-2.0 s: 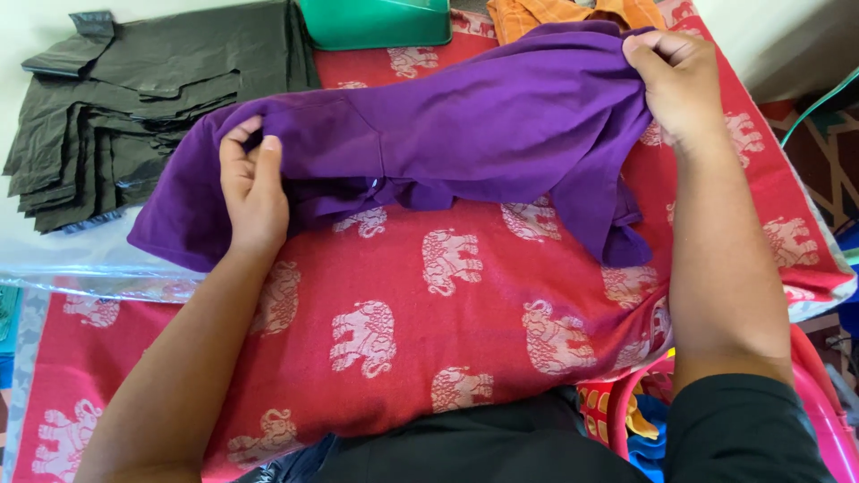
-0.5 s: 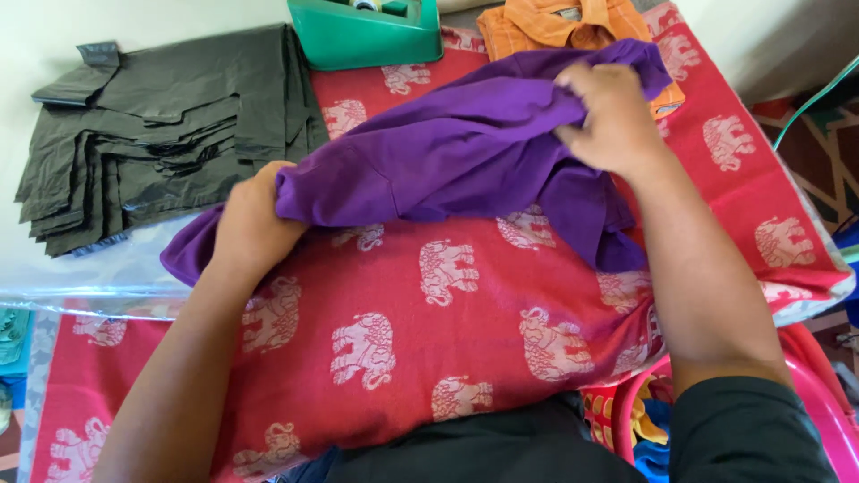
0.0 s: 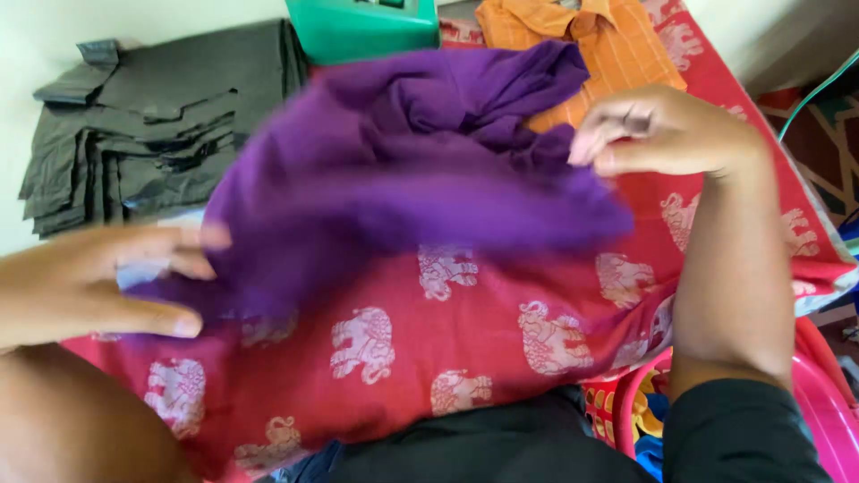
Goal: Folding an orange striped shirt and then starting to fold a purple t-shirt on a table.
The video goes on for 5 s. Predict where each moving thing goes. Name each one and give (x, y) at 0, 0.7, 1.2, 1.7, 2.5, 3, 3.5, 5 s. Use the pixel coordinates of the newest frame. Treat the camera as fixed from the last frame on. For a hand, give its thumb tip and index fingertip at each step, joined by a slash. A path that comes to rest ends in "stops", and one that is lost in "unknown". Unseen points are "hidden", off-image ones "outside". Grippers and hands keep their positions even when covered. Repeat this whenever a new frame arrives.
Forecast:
purple t-shirt: (409, 168) (405, 216) (405, 218) (390, 218) (367, 202) (383, 207) (368, 206) (373, 185)
left hand: (188, 335)/(224, 244) (311, 195)/(297, 169) (319, 164)/(321, 165) (235, 140)/(240, 145) (148, 136)/(152, 140) (112, 140)/(129, 142) (117, 133)/(135, 135) (150, 122)/(130, 138)
right hand: (603, 165)/(578, 153) (491, 172)/(504, 127) (498, 170)/(506, 162) (527, 149)/(527, 139) (606, 152)/(620, 157) (774, 54)/(745, 27) (653, 115)/(670, 99) (609, 19)/(641, 13)

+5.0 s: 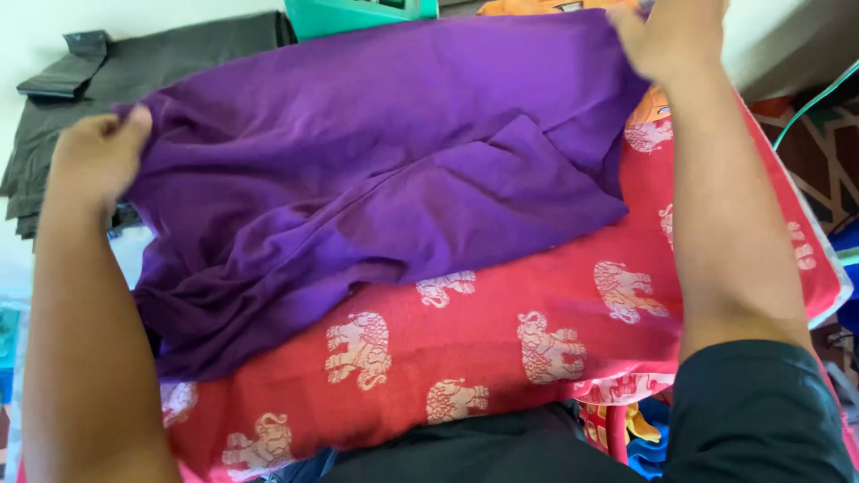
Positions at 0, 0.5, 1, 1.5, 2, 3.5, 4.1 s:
purple t-shirt: (376, 181) (373, 174) (369, 174) (359, 171) (354, 159) (388, 213) (394, 213)
left hand: (143, 116)/(122, 132) (134, 211)/(145, 242) (168, 239)/(179, 254) (164, 218)/(173, 218) (58, 196)/(83, 197) (109, 174)/(99, 190) (181, 94)/(161, 101)
right hand: (618, 11)/(651, 4) (522, 132)/(550, 87) (508, 160)/(526, 101) (532, 131)/(526, 122) (731, 196)/(703, 169) (665, 91)/(676, 71) (615, 27)/(622, 23)

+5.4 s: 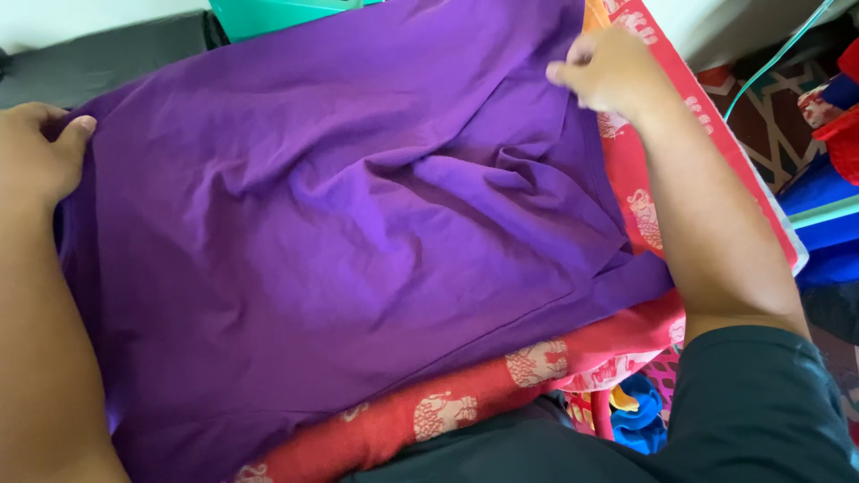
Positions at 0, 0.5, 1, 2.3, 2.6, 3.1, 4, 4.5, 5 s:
purple t-shirt: (349, 221) (364, 230) (373, 241) (340, 251) (332, 252) (345, 255) (333, 257) (338, 260) (344, 256)
left hand: (77, 123)/(61, 125) (101, 126)/(93, 120) (109, 138)/(80, 130) (51, 464)/(69, 453) outside outside/(127, 478) outside (70, 470)/(80, 469) (82, 472)/(94, 469)
right hand: (557, 70)/(572, 84) (579, 3)/(590, 32) outside/(600, 7) (657, 285)/(658, 283) (678, 311)/(676, 309) (624, 304)/(640, 310) (651, 331)/(666, 323) (629, 318)/(643, 312) (652, 303)/(658, 302)

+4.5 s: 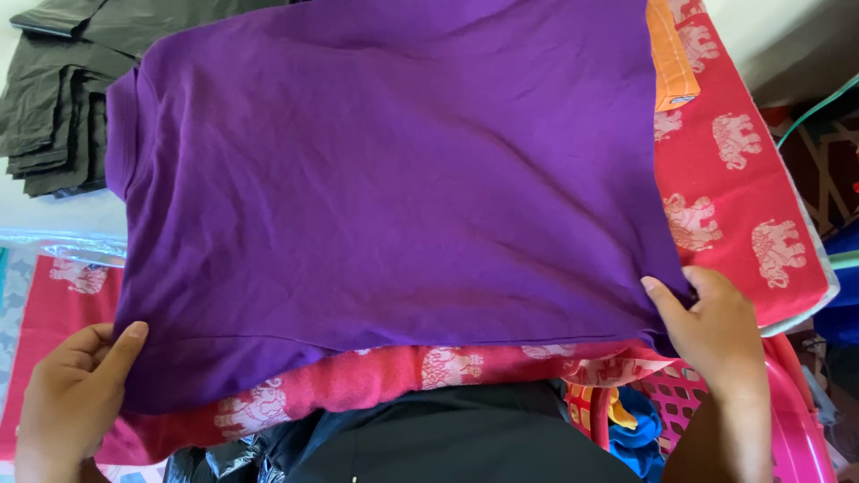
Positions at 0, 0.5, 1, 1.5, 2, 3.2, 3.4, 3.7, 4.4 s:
left hand: (131, 331)/(136, 336) (141, 334)/(148, 337) (139, 334)/(149, 339) (125, 329)/(142, 339) (122, 327)/(143, 340) (113, 328)/(127, 334) (112, 327)/(130, 336) (110, 327)/(128, 340) (114, 336)/(131, 347)
right hand: (655, 286)/(668, 286) (679, 277)/(683, 280) (689, 275)/(695, 281) (685, 286)/(674, 301) (676, 294)/(674, 297) (687, 295)/(684, 308) (687, 296)/(686, 309) (696, 293)/(696, 301) (688, 296)/(691, 306)

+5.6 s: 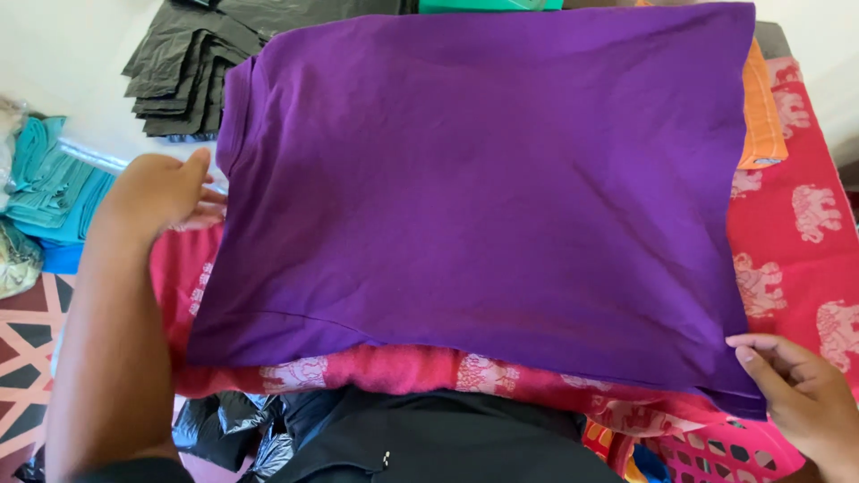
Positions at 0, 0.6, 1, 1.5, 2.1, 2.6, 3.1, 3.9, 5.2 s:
purple t-shirt: (483, 188) (483, 187) (486, 185) (474, 189) (471, 194) (457, 197) (475, 188) (486, 195) (475, 118)
left hand: (200, 159)/(208, 194) (226, 147)/(195, 141) (231, 275)/(223, 220) (189, 316)/(209, 283) (184, 288)/(201, 279) (179, 227)/(188, 215) (187, 297)/(184, 279) (196, 300)/(203, 288) (228, 99)/(226, 76)
right hand: (746, 358)/(732, 344) (750, 369)/(737, 354) (779, 374)/(742, 345) (759, 401)/(758, 355) (792, 367)/(778, 368) (773, 382)/(761, 364) (815, 401)/(778, 360) (779, 396)/(786, 367) (748, 140)/(762, 128)

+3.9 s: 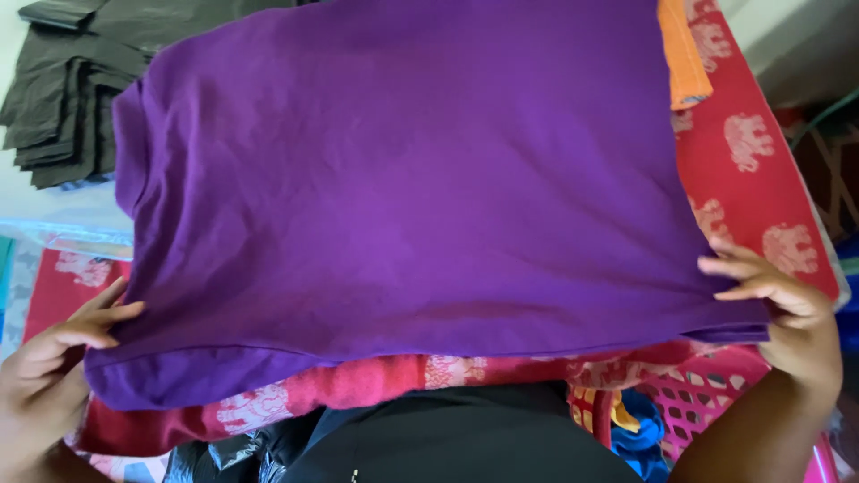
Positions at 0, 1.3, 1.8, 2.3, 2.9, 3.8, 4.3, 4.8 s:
purple t-shirt: (409, 188) (388, 105) (397, 113) (395, 107) (392, 113) (411, 132) (433, 119) (399, 124)
left hand: (115, 360)/(118, 346) (108, 128)/(98, 101) unknown
right hand: (718, 329)/(721, 302) (660, 85)/(671, 71) (682, 71)/(698, 48) (672, 136)/(684, 120) (696, 162)/(718, 111) (668, 184)/(681, 155) (697, 158)/(686, 163) (676, 161)/(694, 156)

